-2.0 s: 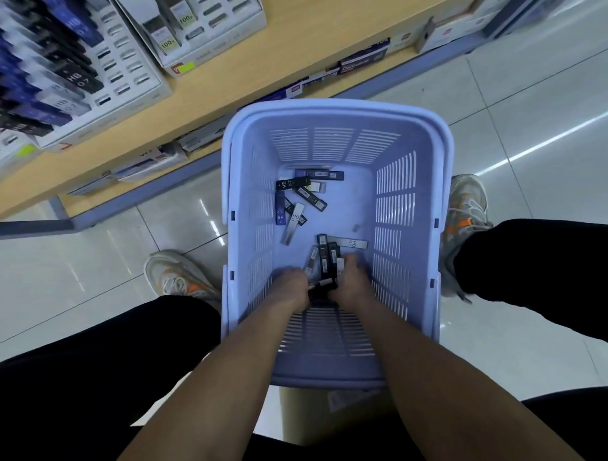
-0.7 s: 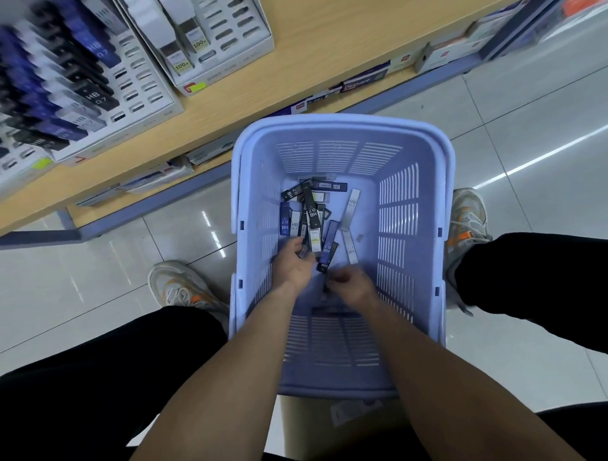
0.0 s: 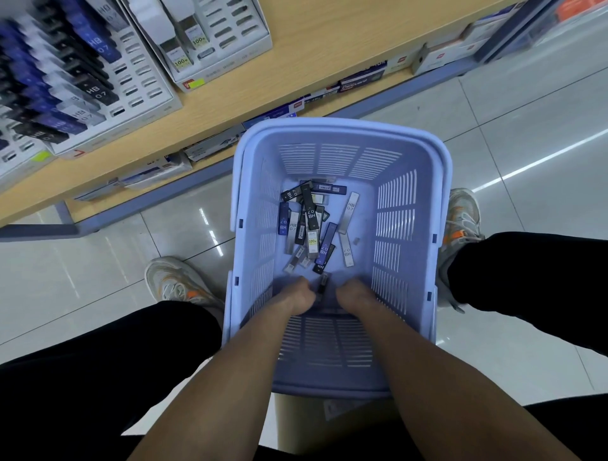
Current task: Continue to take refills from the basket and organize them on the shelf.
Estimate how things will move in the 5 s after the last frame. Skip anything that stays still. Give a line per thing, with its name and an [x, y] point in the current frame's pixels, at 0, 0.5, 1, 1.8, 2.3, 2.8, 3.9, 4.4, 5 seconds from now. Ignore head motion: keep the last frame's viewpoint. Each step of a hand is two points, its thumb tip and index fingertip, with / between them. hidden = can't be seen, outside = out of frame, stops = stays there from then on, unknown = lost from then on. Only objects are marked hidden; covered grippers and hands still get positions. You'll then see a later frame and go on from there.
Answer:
bunch of pencil lead refill cases: [310, 228] [316, 224] [315, 218] [313, 215] [316, 218] [316, 219] [305, 217] [309, 207] [314, 191]
black HB refill case: hidden hidden hidden hidden hidden hidden [300, 214] [302, 202] [301, 179]
left hand: [310, 294]/[309, 299] [303, 256]/[297, 235] [312, 259]/[289, 232] [313, 219]/[296, 221] [317, 225]/[301, 221] [317, 227]/[304, 221] [321, 222]/[311, 216] [323, 209]/[313, 207] [330, 191]/[330, 196]
right hand: [345, 287]/[345, 291] [339, 259]/[336, 247] [317, 236]/[345, 217] [332, 211]/[328, 203] [332, 221]/[325, 212] [326, 224]/[321, 232] [324, 226]/[318, 221] [333, 238]/[324, 243] [334, 228]/[324, 259]

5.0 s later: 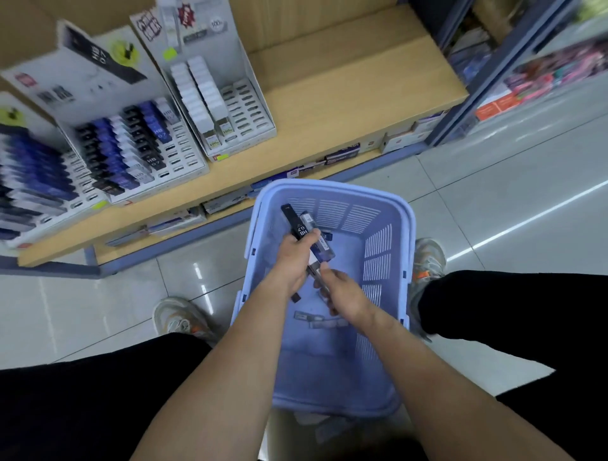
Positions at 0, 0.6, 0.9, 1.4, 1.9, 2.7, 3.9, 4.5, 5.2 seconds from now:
bunch of pencil lead refill cases: [306, 235] [257, 228] [277, 239] [303, 237] [301, 236] [225, 212] [36, 233] [53, 213] [63, 203]
translucent grey refill case: hidden hidden hidden hidden hidden [309, 224] [163, 170] [155, 111] [156, 116]
white-capped refill case with yellow label: hidden [310, 276] [330, 234] [326, 229] [318, 236] [242, 223] [59, 241] [73, 223] [83, 213]
black HB refill case: [295, 223] [238, 211] [263, 222] [297, 218] [293, 217] [208, 185] [7, 212] [34, 196] [45, 189]
left hand: [319, 232]/[319, 237] [267, 217]/[273, 217] [290, 233]/[296, 229] [322, 233]/[318, 223] [321, 225]/[311, 220] [245, 197]/[234, 187] [51, 207]/[39, 202] [64, 196]/[48, 192] [72, 186]/[59, 179]
right hand: [322, 260]/[314, 287] [326, 272]/[328, 307] [347, 238]/[349, 270] [340, 236]/[337, 244] [320, 249]/[327, 252] [300, 224]/[288, 206] [176, 151]/[168, 140] [159, 100]/[158, 98] [158, 102]/[157, 99]

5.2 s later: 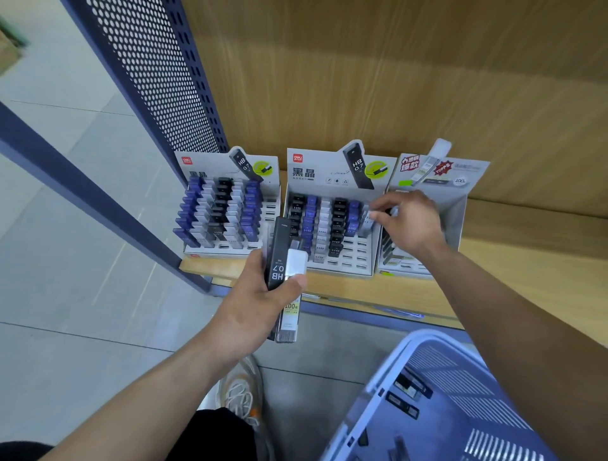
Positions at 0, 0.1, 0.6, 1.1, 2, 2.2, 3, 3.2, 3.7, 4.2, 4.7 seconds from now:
bunch of pencil lead refill cases: [284, 278] [283, 276] [285, 275] [290, 273] [354, 270] [358, 274] [349, 280] [349, 281] [351, 281] [364, 279] [358, 272]
white-capped refill case with yellow label: [293, 295] [292, 294] [294, 291] [299, 289] [393, 285] [442, 263] [431, 250] [429, 254] [419, 258] hidden hidden
translucent grey refill case: hidden hidden hidden hidden [367, 289] [366, 295] [357, 300] [356, 300] [358, 299] [376, 300] [383, 287]
black HB refill case: hidden hidden hidden hidden hidden [374, 252] [363, 262] [362, 263] [365, 259] [384, 259] [378, 256]
black HB refill case: [279, 259] [279, 257] [281, 255] [285, 252] [348, 244] [354, 252] [348, 261] [346, 261] [347, 259] [363, 256] [360, 255]
left hand: [301, 269]/[292, 255] [302, 268]/[292, 256] [304, 267]/[293, 250] [307, 263]/[298, 249] [377, 260]/[373, 254] [377, 269]/[367, 262] [366, 276]/[357, 271] [365, 277]/[356, 271] [367, 274]/[357, 268] [387, 275]/[377, 268] [382, 269]/[370, 262]
right hand: [372, 211]/[372, 208] [372, 214]/[371, 211] [370, 209]/[371, 208] [374, 215]/[369, 220] [405, 250]/[398, 242] [471, 252]/[471, 251] [448, 245]/[449, 242] [445, 252]/[443, 247] [426, 256]/[425, 249] [396, 263]/[394, 274] [394, 249]/[399, 264]

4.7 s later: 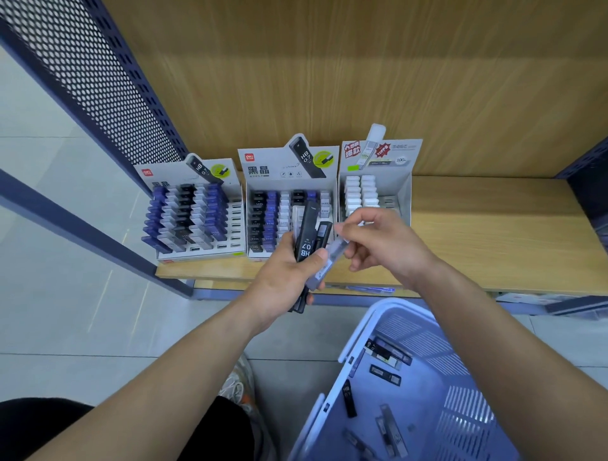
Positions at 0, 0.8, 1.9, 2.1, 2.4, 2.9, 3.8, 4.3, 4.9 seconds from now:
bunch of pencil lead refill cases: [307, 252] [224, 278] [158, 271] [161, 268] [166, 264] [165, 263] [218, 254] [261, 247] [254, 265]
translucent grey refill case: [328, 261] [280, 241] [231, 194] stops
black HB refill case: [322, 236] [237, 263] [167, 257] [170, 252] [174, 250] [173, 249] [246, 242] [293, 240] [358, 235]
black HB refill case: [307, 237] [223, 268] [157, 263] [159, 259] [163, 255] [162, 254] [217, 238] [263, 231] [256, 252]
left hand: [325, 246]/[317, 242] [242, 273]/[233, 272] [173, 264]/[165, 262] [175, 260]/[169, 259] [180, 258]/[174, 256] [178, 255]/[171, 254] [238, 251]/[236, 243] [283, 247]/[274, 239] [274, 266]/[262, 262]
right hand: [335, 227]/[342, 240] [290, 222]/[290, 218] [239, 180]/[238, 181] [233, 184]/[233, 181] [230, 192]/[230, 189] [227, 188]/[226, 189] [247, 228]/[239, 218] [303, 223]/[299, 222] [364, 223]/[364, 213]

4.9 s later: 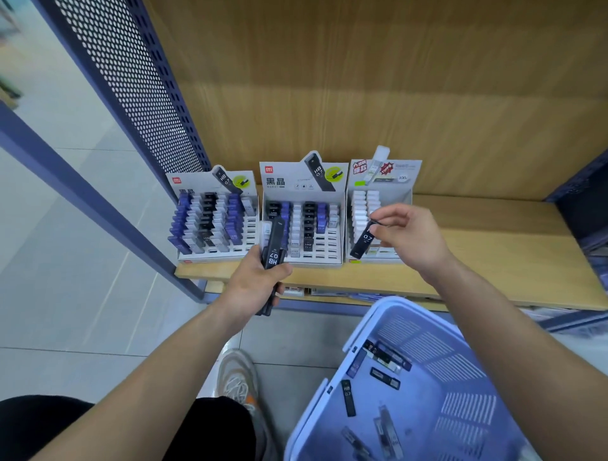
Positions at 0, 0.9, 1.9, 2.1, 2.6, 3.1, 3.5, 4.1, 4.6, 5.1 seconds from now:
bunch of pencil lead refill cases: [272, 261] [256, 263] [277, 272] [269, 266] [250, 260] [194, 281] [171, 277] [172, 275] [172, 271] [198, 253]
black HB refill case: [365, 240] [312, 246] hidden hidden [306, 246] stops
black HB refill case: [275, 250] [259, 254] [287, 254] [297, 240] [287, 269] [246, 257] [203, 235] [203, 242] stops
translucent grey refill case: hidden hidden [277, 238] [271, 236] [244, 227] [187, 252] [163, 248] [162, 248] [160, 242] [187, 224]
left hand: [290, 263]/[279, 259] [272, 265]/[263, 261] [300, 270]/[291, 263] [297, 269]/[287, 260] [274, 253]/[265, 249] [215, 270]/[208, 272] [188, 263]/[183, 267] [189, 262]/[184, 264] [188, 256]/[186, 257] [215, 246]/[212, 245]
right hand: [370, 228]/[370, 220] [317, 242]/[312, 236] [291, 233]/[294, 230] [313, 221]/[319, 222] [290, 283]/[284, 252] [244, 233]/[244, 230] [198, 225]/[197, 220] [197, 237]/[196, 232] [196, 232]/[197, 229] [208, 228]/[212, 237]

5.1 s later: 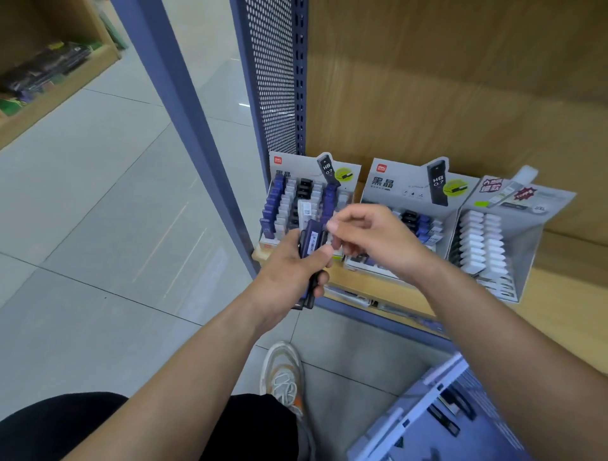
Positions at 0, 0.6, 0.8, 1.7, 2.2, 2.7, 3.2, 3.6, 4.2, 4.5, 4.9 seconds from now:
bunch of pencil lead refill cases: [310, 249] [374, 268] [365, 258] [347, 257] [337, 266] [298, 262] [285, 255] [289, 254] [316, 254] [326, 260] [306, 258]
black HB refill case: [322, 247] [411, 257] [409, 250] [383, 286] [396, 309] [367, 249] [345, 235] [336, 237] [338, 238] stops
translucent grey refill case: [304, 215] [377, 237] [363, 229] [346, 231] [340, 243] [296, 243] [282, 235] [290, 234] [320, 236] [334, 242] [356, 204]
left hand: [330, 246]/[325, 243] [394, 273]/[392, 267] [385, 263]/[382, 258] [365, 265]/[361, 264] [357, 268]/[353, 270] [311, 265]/[306, 271] [297, 254]/[294, 264] [302, 251]/[302, 267] [332, 257]/[329, 266] [341, 265]/[337, 272] [319, 257]/[320, 263]
right hand: [328, 224]/[328, 234] [438, 241]/[431, 233] [442, 238]/[435, 229] [382, 306]/[388, 287] [392, 313]/[392, 273] [373, 233]/[380, 228] [350, 224]/[352, 219] [333, 231]/[333, 227] [317, 210]/[315, 227] [329, 217]/[338, 235] [384, 192]/[378, 186]

